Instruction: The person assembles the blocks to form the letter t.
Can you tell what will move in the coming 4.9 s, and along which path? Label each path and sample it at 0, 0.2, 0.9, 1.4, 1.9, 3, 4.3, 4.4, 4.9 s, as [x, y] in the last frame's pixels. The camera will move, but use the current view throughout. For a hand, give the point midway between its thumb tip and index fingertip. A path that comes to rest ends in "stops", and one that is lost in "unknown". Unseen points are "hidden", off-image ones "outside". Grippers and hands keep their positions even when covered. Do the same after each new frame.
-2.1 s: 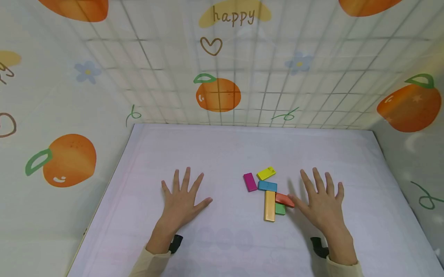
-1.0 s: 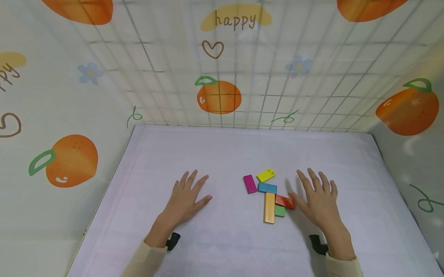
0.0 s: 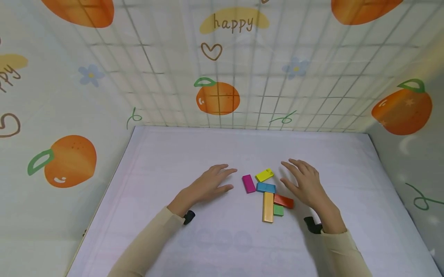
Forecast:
magenta block: [249, 184] [249, 184] [249, 184] [250, 185] [249, 186] [239, 181] [217, 177] stops
bright yellow block: [264, 175] [264, 175] [264, 175] [265, 175] [265, 176] [265, 175] [245, 174] [243, 174] [236, 175]
left hand: [232, 179] [237, 179] [248, 181] [248, 182] [246, 182] [235, 180] [213, 178] stops
right hand: [280, 173] [277, 172] [267, 173] [265, 174] [265, 175] [265, 175] [246, 176] [244, 176] [237, 176]

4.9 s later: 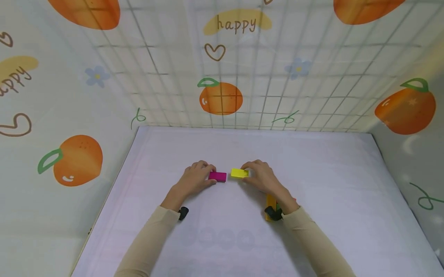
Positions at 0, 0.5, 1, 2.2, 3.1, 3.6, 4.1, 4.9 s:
right hand: [240, 175] [238, 176] [236, 176] [234, 177] [234, 177] [236, 177] [247, 178] [277, 185]

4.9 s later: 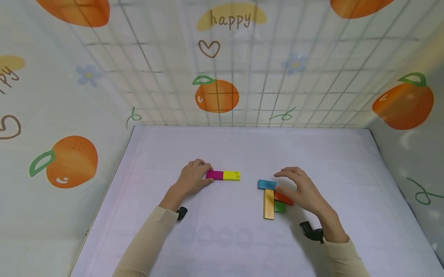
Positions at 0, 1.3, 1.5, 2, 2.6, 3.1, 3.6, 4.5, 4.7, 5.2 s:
red-orange block: [283, 198] [283, 198] [284, 198] [283, 198] [282, 200] [283, 197] [274, 192] [254, 177] [250, 173] [243, 167]
right hand: [274, 183] [285, 193] [284, 194] [283, 195] [282, 197] [282, 196] [274, 191] [254, 178] [250, 175] [243, 169]

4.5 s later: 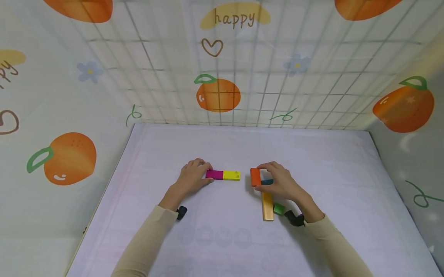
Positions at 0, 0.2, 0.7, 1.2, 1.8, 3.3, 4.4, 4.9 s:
red-orange block: [255, 177] [252, 173] [244, 167] [237, 164] [228, 160] [224, 162] stops
right hand: [255, 178] [251, 175] [244, 169] [236, 164] [227, 161] stops

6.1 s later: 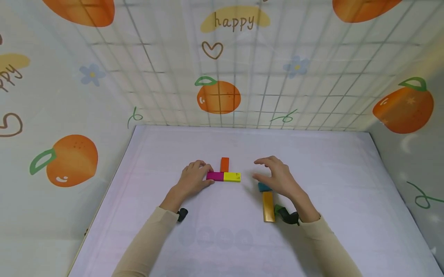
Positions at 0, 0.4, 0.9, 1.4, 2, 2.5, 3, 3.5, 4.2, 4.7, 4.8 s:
long golden-yellow block: [268, 206] [268, 206] [268, 206] [268, 206] [268, 206] [268, 206] [269, 206] [269, 206] [266, 203] [253, 198] [251, 197]
right hand: [252, 170] [264, 174] [268, 181] [271, 191] [271, 204] [270, 207] [270, 208] [269, 208] [266, 206] [255, 201] [253, 200]

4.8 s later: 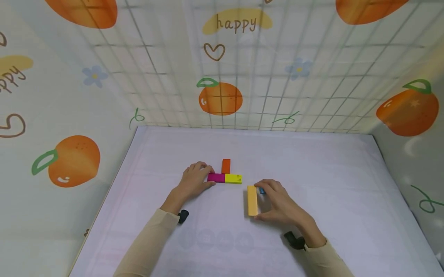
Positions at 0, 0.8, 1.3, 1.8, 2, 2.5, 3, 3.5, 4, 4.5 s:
long golden-yellow block: [252, 201] [233, 196] [225, 194] stops
right hand: [254, 202] [234, 197] [227, 194] [224, 195] stops

